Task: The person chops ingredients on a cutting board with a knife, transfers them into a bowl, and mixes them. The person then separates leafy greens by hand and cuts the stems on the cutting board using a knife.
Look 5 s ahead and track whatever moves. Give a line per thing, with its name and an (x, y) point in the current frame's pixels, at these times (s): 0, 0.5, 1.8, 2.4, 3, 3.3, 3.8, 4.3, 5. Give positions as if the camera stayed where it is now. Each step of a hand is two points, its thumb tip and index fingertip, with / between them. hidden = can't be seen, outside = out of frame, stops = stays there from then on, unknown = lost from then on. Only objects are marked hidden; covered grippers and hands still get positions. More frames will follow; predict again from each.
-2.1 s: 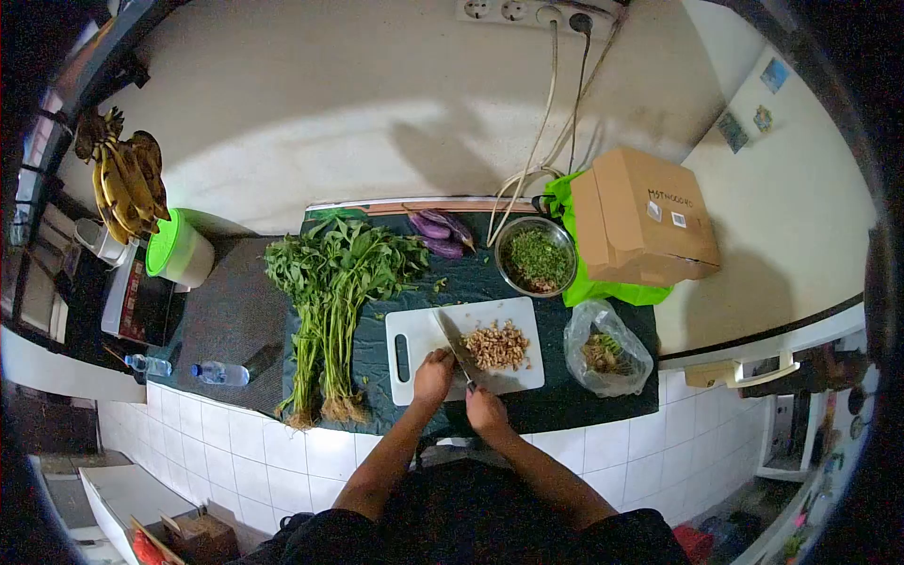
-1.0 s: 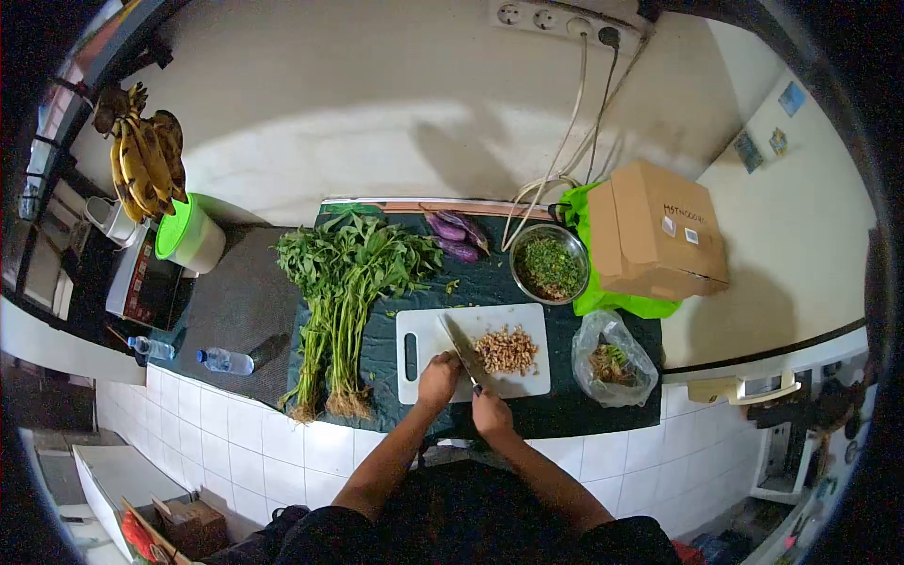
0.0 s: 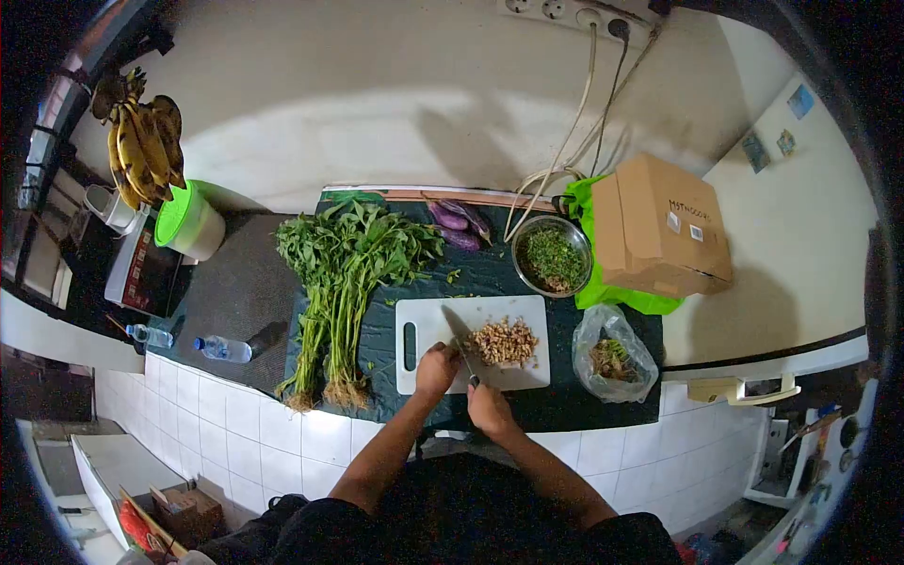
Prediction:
kitchen knife: (460, 346) (459, 341) (456, 350) (458, 342) (455, 334) (456, 351) (456, 338) (446, 335) (465, 360)
right hand: (469, 385)/(479, 391) (468, 383)/(479, 384) (470, 388)/(480, 390) (469, 383)/(480, 384) (468, 370)/(479, 371) (469, 387)/(480, 391) (467, 381)/(479, 383) (467, 372)/(477, 368) (482, 397)/(494, 398)

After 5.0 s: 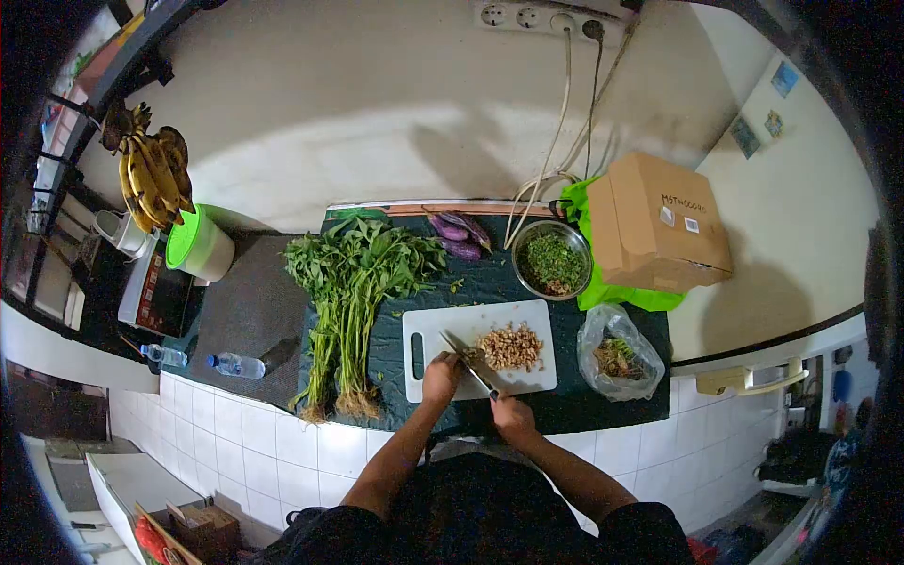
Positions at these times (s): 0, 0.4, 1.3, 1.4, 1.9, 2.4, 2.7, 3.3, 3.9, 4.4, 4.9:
kitchen knife: (470, 366) (468, 354) (460, 355) (457, 351) (460, 356) (459, 349) (455, 345) (453, 350) (479, 342) (500, 359) (521, 357)
left hand: (461, 367)/(459, 360) (459, 367)/(458, 365) (462, 364)/(459, 361) (463, 367)/(460, 361) (460, 366)/(457, 364) (461, 367)/(458, 364) (460, 368)/(456, 366) (459, 367)/(455, 365) (470, 355)/(473, 345) (478, 356)/(497, 340) (482, 363)/(504, 349)
right hand: (489, 401)/(501, 402) (478, 394)/(489, 396) (477, 392)/(488, 398) (474, 385)/(484, 390) (473, 393)/(485, 391) (471, 388)/(482, 388) (470, 381)/(479, 380) (471, 389)/(479, 391) (501, 378)/(513, 375) (517, 384)/(528, 376) (538, 378)/(547, 364)

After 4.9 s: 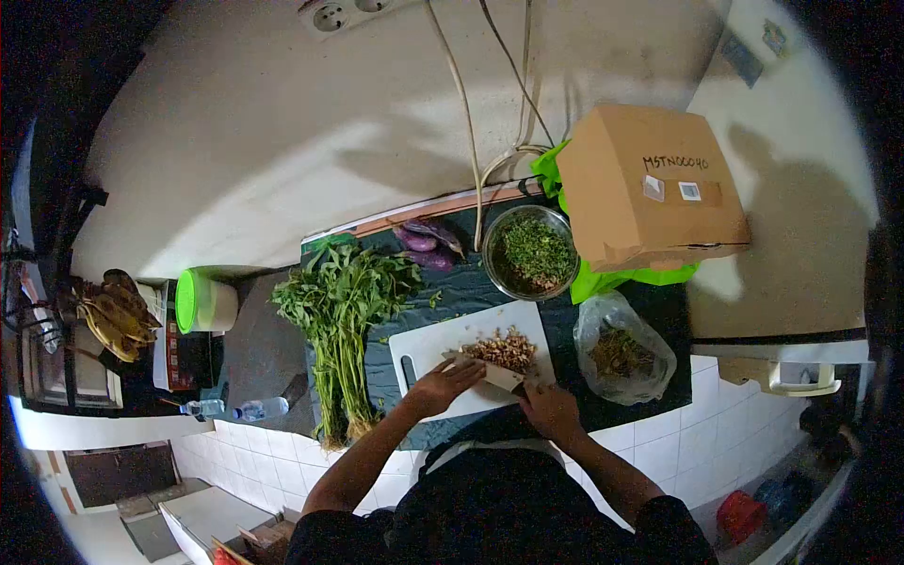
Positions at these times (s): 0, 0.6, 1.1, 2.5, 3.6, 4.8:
kitchen knife: (501, 377) (522, 392) (512, 388) (547, 383) (532, 337) (547, 320)
white cutting board: (472, 360) (472, 360) (472, 360) (468, 362) (434, 327) (455, 321)
pile of chopped tan pieces: (504, 352) (504, 352) (504, 352) (497, 355) (466, 303) (485, 290)
left hand: (462, 388)/(484, 371) (499, 400)/(521, 384) (459, 384)/(477, 364) (399, 386)/(390, 388) (358, 364)/(368, 378) (385, 360)/(394, 371)
right hand: (522, 398)/(532, 381) (533, 407)/(546, 395) (539, 417)/(554, 406) (542, 392)/(557, 380) (547, 359)/(565, 363) (556, 339)/(573, 345)

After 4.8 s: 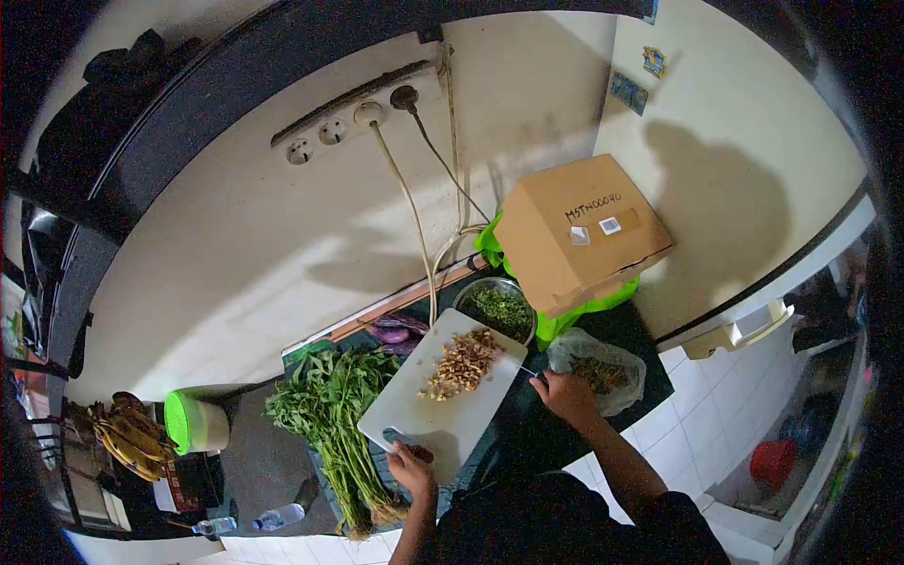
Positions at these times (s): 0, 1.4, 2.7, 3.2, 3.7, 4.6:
kitchen knife: (523, 369) (490, 352) (495, 348) (491, 351) (488, 360) (475, 375)
right hand: (534, 381)/(550, 382) (513, 370)/(531, 366) (518, 374)/(533, 374) (514, 377)/(528, 376) (509, 381)/(525, 379) (505, 395)/(520, 395)

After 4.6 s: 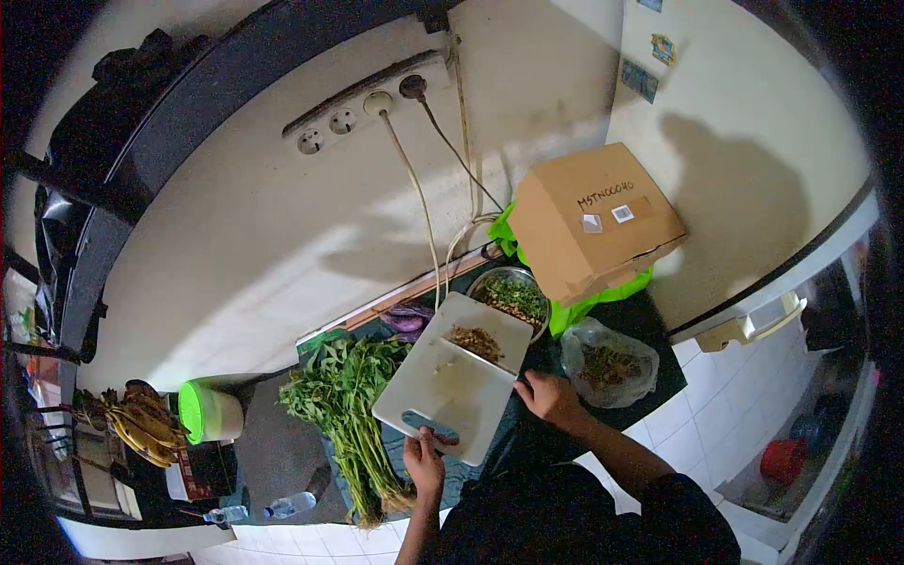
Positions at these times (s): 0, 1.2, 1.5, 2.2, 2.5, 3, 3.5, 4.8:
kitchen knife: (487, 363) (486, 343) (519, 336) (530, 342) (539, 344) (542, 347) (545, 338) (539, 316)
white cutting board: (453, 379) (453, 383) (449, 383) (450, 385) (444, 389) (436, 399) (433, 414) (486, 422)
pile of chopped tan pieces: (476, 342) (512, 317) (512, 317) (512, 317) (512, 317) (512, 317) (512, 317) hidden
left hand: (423, 429)/(430, 433) (425, 436)/(431, 437) (425, 438)/(431, 440) (419, 439)/(427, 442) (398, 442)/(408, 444) (384, 454)/(397, 456) (374, 464)/(387, 467) (444, 407)/(439, 414)
right hand: (516, 383)/(531, 384) (508, 373)/(521, 373) (519, 358)/(533, 361) (534, 358)/(548, 361) (552, 366)/(567, 369) (554, 359)/(567, 365) (561, 353)/(573, 359) (570, 341)/(574, 345)

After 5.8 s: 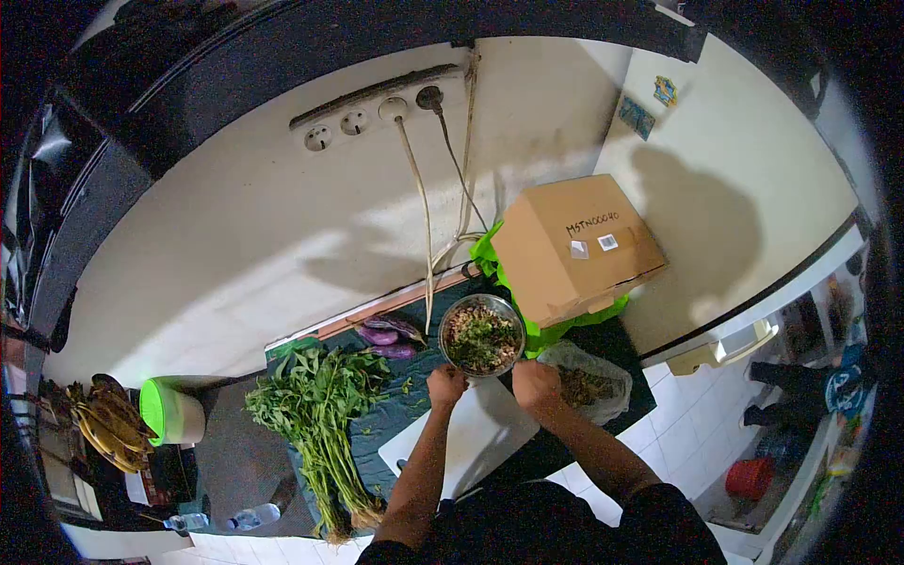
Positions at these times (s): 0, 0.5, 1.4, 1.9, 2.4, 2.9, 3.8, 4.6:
kitchen knife: (501, 355) (500, 340) (500, 342) (500, 346) (495, 347) (482, 357) (497, 355) (513, 377)
left hand: (461, 369)/(457, 374) (454, 369)/(447, 372) (456, 366)/(453, 371) (454, 368)/(448, 370) (455, 368)/(451, 373) (457, 368)/(453, 371) (463, 371)/(460, 368) (504, 375)/(509, 377)
right hand: (515, 375)/(521, 378) (521, 349)/(523, 352) (528, 363)/(528, 369) (523, 358)/(528, 364) (520, 367)/(524, 370) (503, 368)/(507, 374) (514, 376)/(527, 377) (534, 408)/(546, 409)

